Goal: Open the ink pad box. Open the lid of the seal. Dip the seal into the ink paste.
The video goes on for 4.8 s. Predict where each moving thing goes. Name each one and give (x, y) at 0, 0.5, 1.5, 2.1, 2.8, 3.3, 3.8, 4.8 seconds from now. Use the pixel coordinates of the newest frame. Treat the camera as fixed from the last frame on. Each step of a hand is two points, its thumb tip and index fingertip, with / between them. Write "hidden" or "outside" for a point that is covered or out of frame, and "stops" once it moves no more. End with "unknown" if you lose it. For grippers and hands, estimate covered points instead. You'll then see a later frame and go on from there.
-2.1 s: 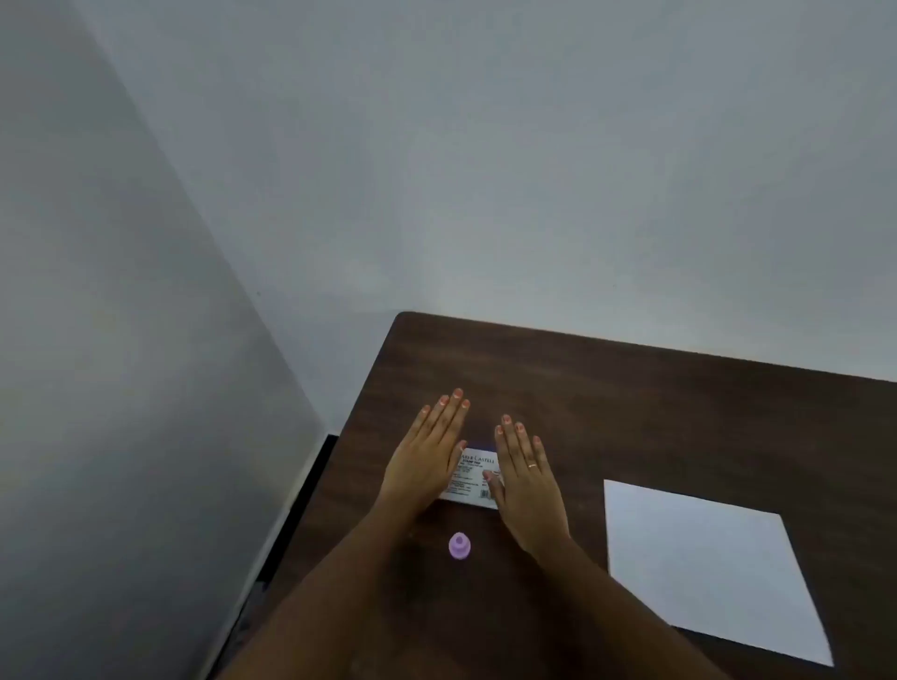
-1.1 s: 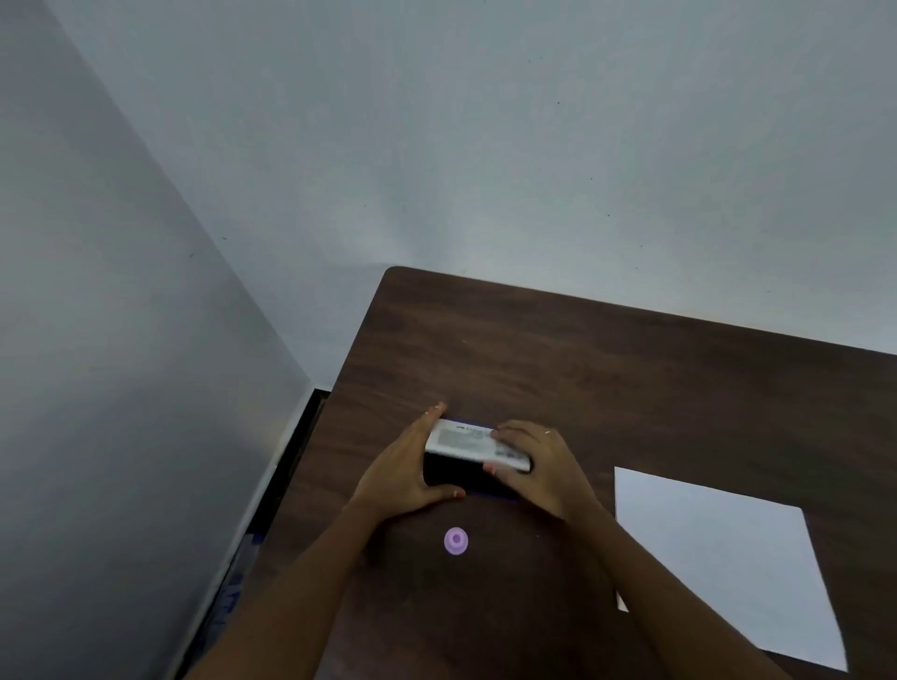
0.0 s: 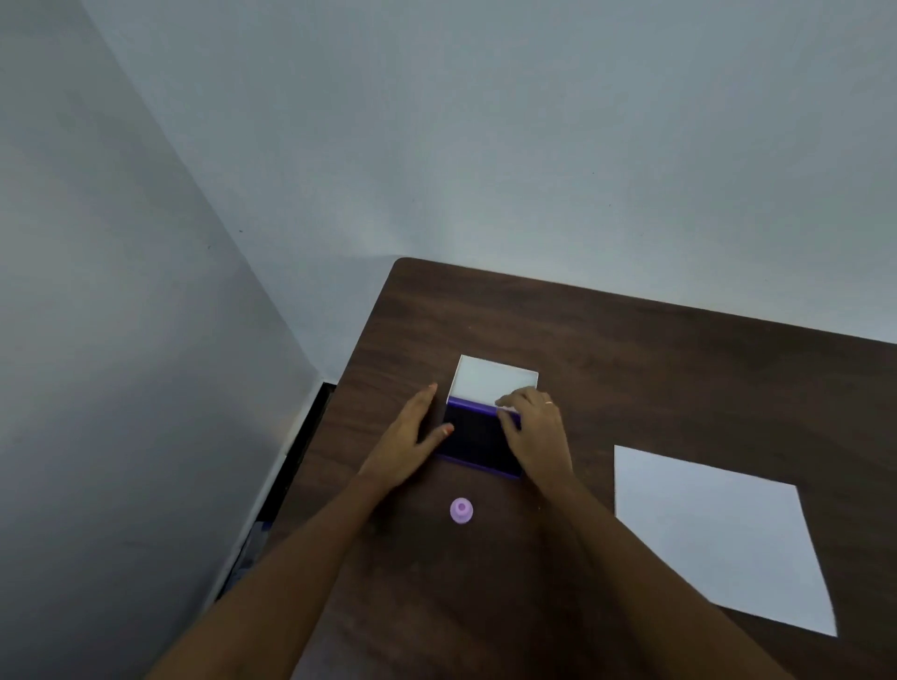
small pink seal stamp: (461, 510) (462, 509) (516, 482) (534, 463) (473, 419) (469, 425) (473, 420) (690, 442)
round seal lid with yellow smiley: hidden hidden (460, 472) (475, 526) stops
left hand: (450, 426)/(435, 382) (427, 469)/(436, 450) (467, 482)/(456, 458) (490, 547)/(482, 489) (470, 465)/(438, 406) (470, 466)/(439, 407) (470, 464)/(439, 406) (619, 502)/(616, 452)
right hand: (503, 409)/(500, 402) (448, 515)/(447, 501) (517, 483)/(515, 470) (545, 460)/(538, 448) (470, 418)/(473, 407) (465, 427)/(468, 413) (466, 421)/(470, 416) (698, 439)/(693, 433)

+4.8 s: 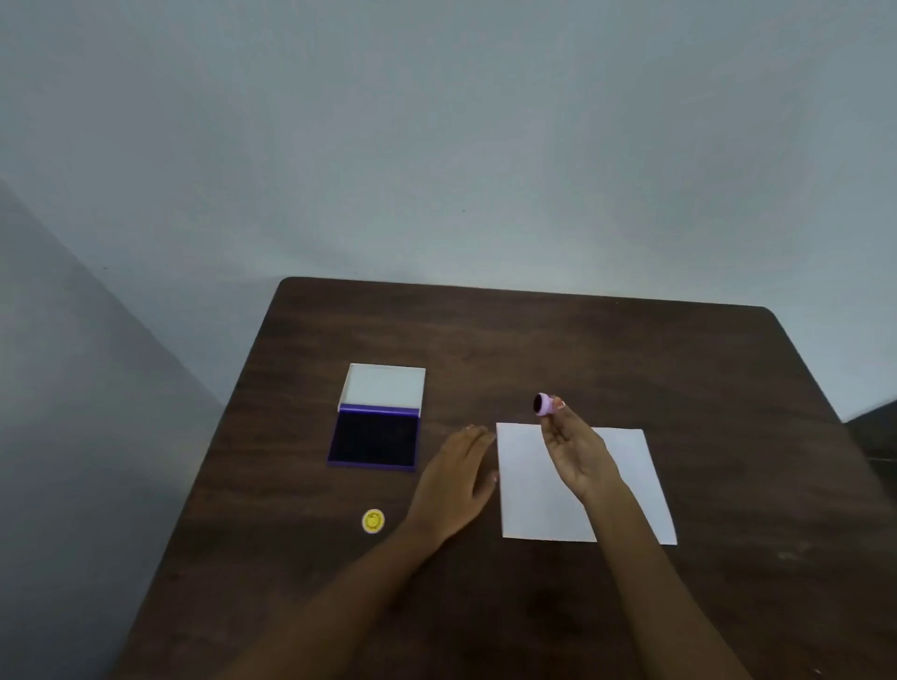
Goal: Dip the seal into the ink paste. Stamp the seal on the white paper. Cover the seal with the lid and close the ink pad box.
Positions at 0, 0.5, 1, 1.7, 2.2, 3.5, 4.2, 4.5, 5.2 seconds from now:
small pink seal stamp: (544, 405) (542, 423) (511, 426) (506, 432) (508, 432) (514, 426) (562, 419) (557, 421) (431, 474)
left hand: (498, 469)/(491, 426) (526, 494)/(500, 437) (531, 493)/(500, 436) (526, 497)/(497, 444) (522, 496)/(493, 444) (529, 494)/(498, 442) (526, 495)/(498, 451) (526, 492)/(499, 446) (384, 534)/(372, 493)
right hand: (550, 401)/(544, 396) (544, 417)/(539, 418) (507, 417)/(511, 417) (506, 425)/(509, 426) (503, 426)/(506, 425) (509, 421)/(511, 423) (565, 416)/(560, 425) (560, 415)/(558, 427) (427, 472)/(430, 460)

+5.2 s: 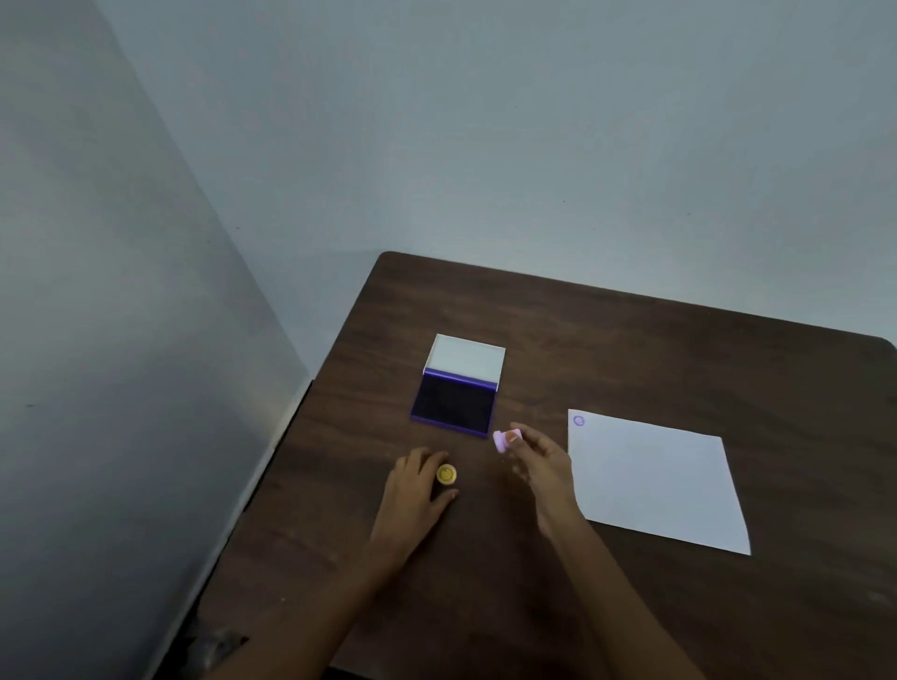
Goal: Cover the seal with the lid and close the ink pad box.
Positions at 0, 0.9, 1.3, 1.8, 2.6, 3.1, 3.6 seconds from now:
small pink seal stamp: (506, 440) (463, 451) (469, 450) (448, 455) stops
round seal lid with yellow smiley: (446, 474) (453, 454) (457, 455) hidden hidden hidden hidden
left hand: (456, 487)/(447, 449) (454, 456)/(460, 447) (463, 457)/(462, 446) (401, 412)/(407, 408) (438, 345)/(423, 335) (417, 370)/(419, 368) (403, 422)/(411, 396)
right hand: (504, 437)/(506, 427) (459, 447)/(465, 439) (461, 448)/(469, 439) (439, 454)/(444, 445) (486, 346)/(503, 345) (486, 393)/(483, 383) (484, 447)/(479, 413)

